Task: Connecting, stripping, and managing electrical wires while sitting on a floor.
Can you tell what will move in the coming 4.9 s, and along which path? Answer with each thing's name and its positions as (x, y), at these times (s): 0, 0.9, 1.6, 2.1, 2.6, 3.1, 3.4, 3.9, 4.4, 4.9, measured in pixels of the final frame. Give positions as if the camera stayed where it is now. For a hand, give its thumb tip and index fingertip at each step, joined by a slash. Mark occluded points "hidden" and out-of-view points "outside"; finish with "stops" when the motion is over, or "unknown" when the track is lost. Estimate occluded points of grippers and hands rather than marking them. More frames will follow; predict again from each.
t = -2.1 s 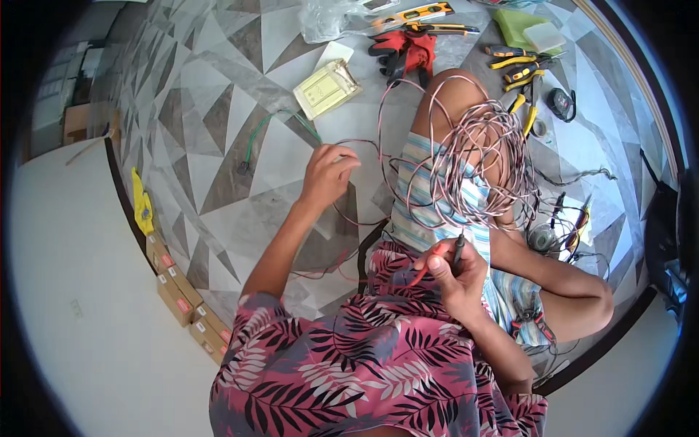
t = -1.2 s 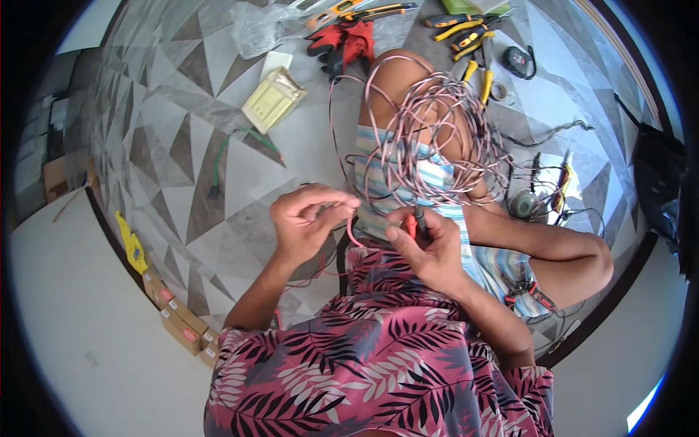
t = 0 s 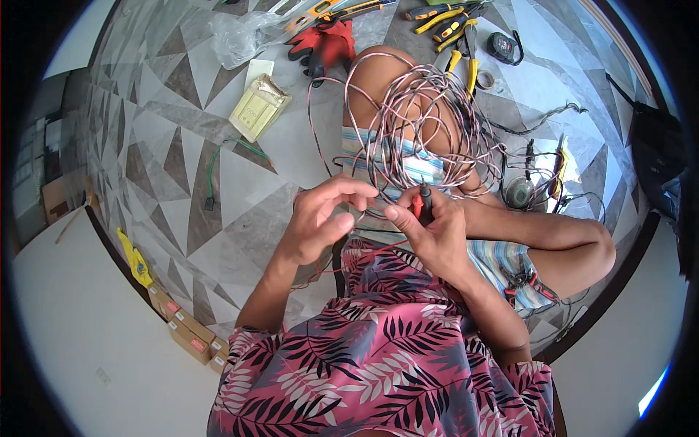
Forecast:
coil of pink and black twisted wire: (428, 131) (425, 126) (425, 125) (425, 123) (426, 124) (422, 120) (424, 108) (421, 113) stops
red multimeter probe: (417, 206) (426, 191) (431, 193) (421, 190) (397, 195) (383, 187) (385, 182) (402, 194) (418, 215) (415, 224)
black multimeter probe: (426, 200) (437, 182) (439, 188) (428, 184) (418, 195) (430, 171) (414, 126) (438, 175) (476, 174) (461, 191)
left hand: (359, 208)/(369, 194) (382, 205)/(392, 209) (378, 202)/(382, 205) (377, 191)/(381, 190) (380, 193)/(383, 183) (369, 167)/(369, 167) (369, 161)/(369, 156) (393, 165)/(402, 163) (427, 192)/(430, 189) (430, 203)/(427, 196)
right hand: (386, 211)/(403, 211) (399, 204)/(401, 199) (401, 206)/(406, 197) (405, 194)/(407, 186) (390, 214)/(404, 204) (405, 181)/(418, 166) (402, 128)/(411, 114) (418, 173)/(423, 169) (459, 172)/(450, 149) (441, 184)/(440, 178)

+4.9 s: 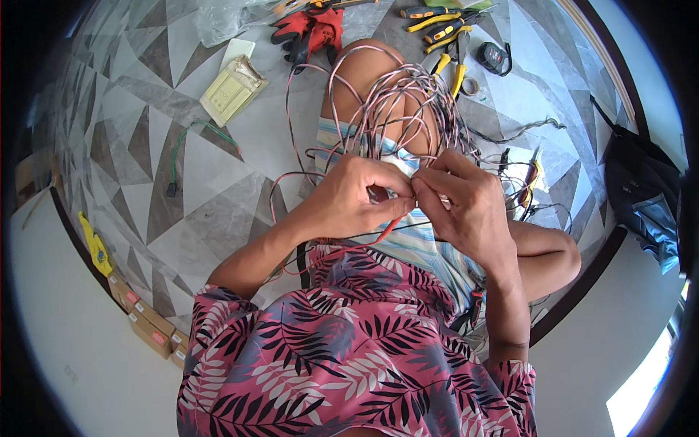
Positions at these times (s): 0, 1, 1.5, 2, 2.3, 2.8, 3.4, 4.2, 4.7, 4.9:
coil of pink and black twisted wire: (408, 115) (397, 120) (382, 136) (393, 126) (410, 118) (418, 125) (415, 118) (417, 122) (417, 121) (419, 116)
red multimeter probe: (391, 226) (390, 224) (334, 169) (352, 167) (361, 156) (371, 183) (401, 179) (366, 178) (354, 182) (356, 182)
black multimeter probe: (442, 197) (448, 201) (432, 153) (421, 148) (409, 173) (367, 190) (396, 187) (388, 190) (423, 183) (419, 144)
left hand: (409, 206)/(405, 199) (408, 200)/(404, 197) (324, 131)/(338, 127) (342, 130)/(354, 128) (361, 128)/(368, 123) (343, 112)/(349, 115) (360, 170)/(358, 163) (349, 161)/(352, 153) (347, 165)/(346, 162) (351, 158)/(349, 153)
right hand: (422, 188)/(422, 181) (425, 181)/(424, 176) (411, 140)/(412, 137) (401, 135)/(401, 128) (369, 165)/(386, 134) (341, 178)/(344, 176) (372, 178)/(373, 175) (354, 191)/(357, 181) (379, 176)/(388, 170) (397, 134)/(400, 135)

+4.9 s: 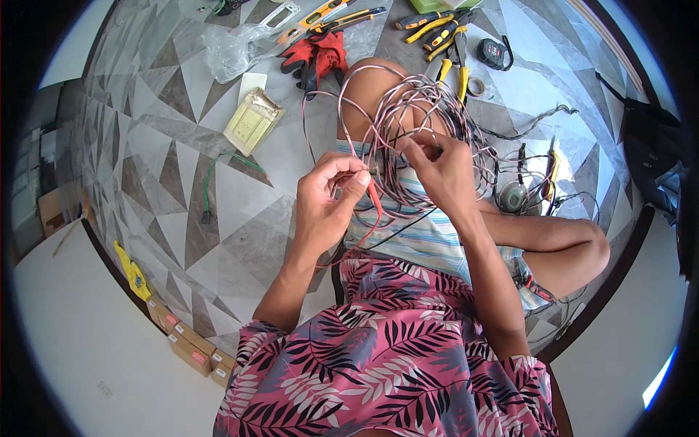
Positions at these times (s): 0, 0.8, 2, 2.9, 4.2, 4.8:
coil of pink and black twisted wire: (424, 126) (423, 126) (420, 123) (411, 129) (440, 141) (614, 205)
red multimeter probe: (374, 197) (398, 199) (396, 206) (377, 204) (460, 219) (442, 254)
black multimeter probe: (430, 153) (442, 180) (449, 175) (461, 178) (454, 231) (425, 257)
left hand: (366, 174)/(364, 170) (400, 167)/(396, 162) (404, 178)/(400, 175) (413, 190)/(411, 187) (395, 155)/(369, 126) (200, 182)/(178, 151)
right hand: (407, 146)/(412, 146) (438, 159)/(429, 163) (432, 165)/(432, 161) (443, 166)/(442, 162) (427, 218)/(430, 221) (407, 254)/(413, 251)

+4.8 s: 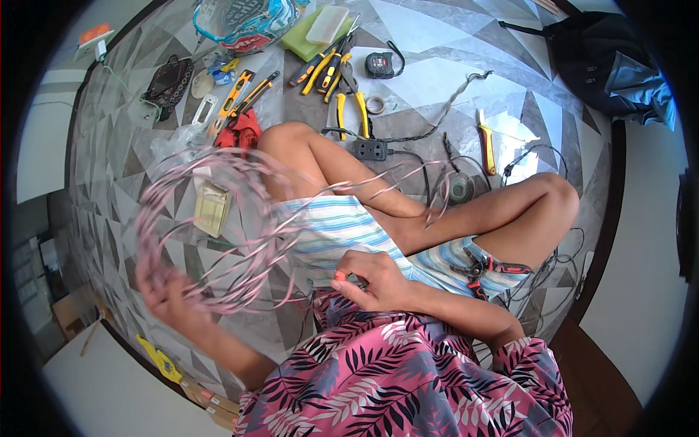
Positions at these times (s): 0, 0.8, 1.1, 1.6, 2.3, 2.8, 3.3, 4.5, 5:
coil of pink and black twisted wire: (216, 229) (184, 313) (252, 346) (252, 346) hidden hidden hidden hidden hidden
red multimeter probe: (341, 276) (344, 281) (330, 279) (345, 239) hidden hidden (391, 271) stops
black multimeter probe: (356, 281) (363, 286) (344, 282) (341, 228) hidden hidden hidden (345, 225) (345, 225)
long black cable with red ends: (541, 273) (541, 273) (541, 273) (541, 273) (471, 164) (479, 140) (533, 155) (568, 173) (579, 150)
left hand: (170, 272)/(150, 254) (188, 353)/(179, 353) (208, 269)/(191, 270) (311, 238)/(303, 222) (463, 159)/(458, 167) (452, 132)/(461, 140) (507, 119)/(511, 129) (470, 107)/(476, 75) (617, 61)/(611, 93)
right hand: (338, 284)/(344, 279) (344, 290)/(347, 284) (328, 289)/(331, 282) (342, 254)/(356, 237) (508, 202)/(517, 173) (506, 152)/(504, 146) (569, 179)/(575, 188) (631, 218)/(628, 215) (584, 223)/(582, 222)

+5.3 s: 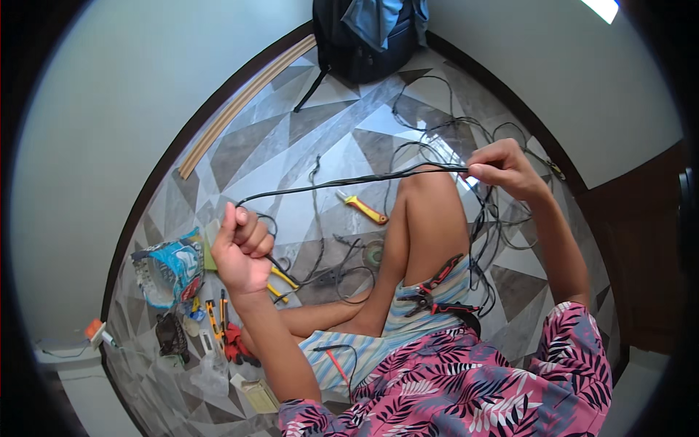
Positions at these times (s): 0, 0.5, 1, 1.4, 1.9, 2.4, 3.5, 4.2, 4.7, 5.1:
long black cable with red ends: (371, 178) (375, 218) (415, 268) (445, 248) (422, 221) (418, 207) (451, 176) (468, 115) (436, 85) (382, 102)
left hand: (223, 204)/(238, 222) (242, 239)/(256, 240) (302, 295)/(301, 273) (396, 280)/(386, 255) (347, 233)/(379, 259) (326, 226)/(361, 242) (373, 214)/(365, 192) (448, 106)/(458, 116) (293, 131)/(312, 127) (248, 191)/(244, 184)
right hand: (471, 171)/(470, 177) (482, 179)/(480, 175) (490, 204)/(486, 193) (475, 202)/(472, 195) (461, 207)/(463, 205) (469, 229)/(482, 229) (521, 196)/(513, 184) (511, 188)/(520, 182) (531, 64)/(528, 68) (453, 74)/(479, 72)

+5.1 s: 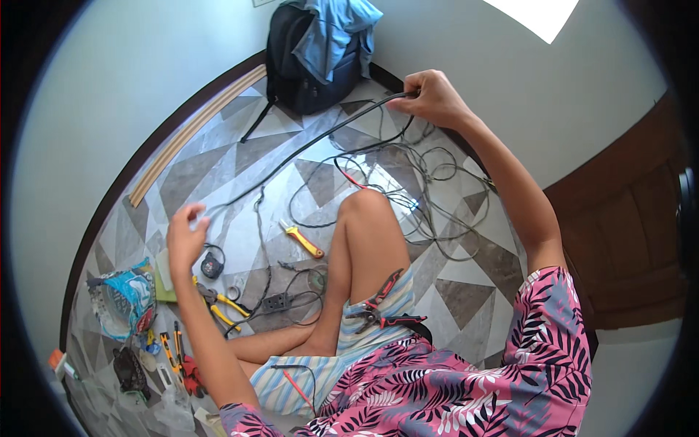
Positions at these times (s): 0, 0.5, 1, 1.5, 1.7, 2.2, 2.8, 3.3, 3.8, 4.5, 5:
long black cable with red ends: (328, 131) (314, 139) (246, 161) (233, 177) (231, 188) (235, 175) (226, 174) (278, 151) (270, 209) (211, 172) (244, 170)
left hand: (204, 215)/(200, 208) (286, 137)/(294, 154) (171, 173)/(197, 188) (146, 232)/(162, 242) (174, 227)/(186, 234) (167, 251)/(184, 255) (123, 291)/(133, 289) (160, 327)/(165, 323) (261, 231)/(258, 186) (125, 286)/(134, 277) (228, 189)/(241, 197)
right hand: (393, 103)/(417, 100) (348, 162)/(329, 123) (288, 202)/(273, 197) (333, 119)/(334, 133) (340, 211)/(334, 207) (342, 66)/(310, 84) (320, 145)/(328, 77) (330, 132)/(342, 168) (313, 200)/(345, 237) (335, 109)/(345, 114) (308, 165)/(310, 162)

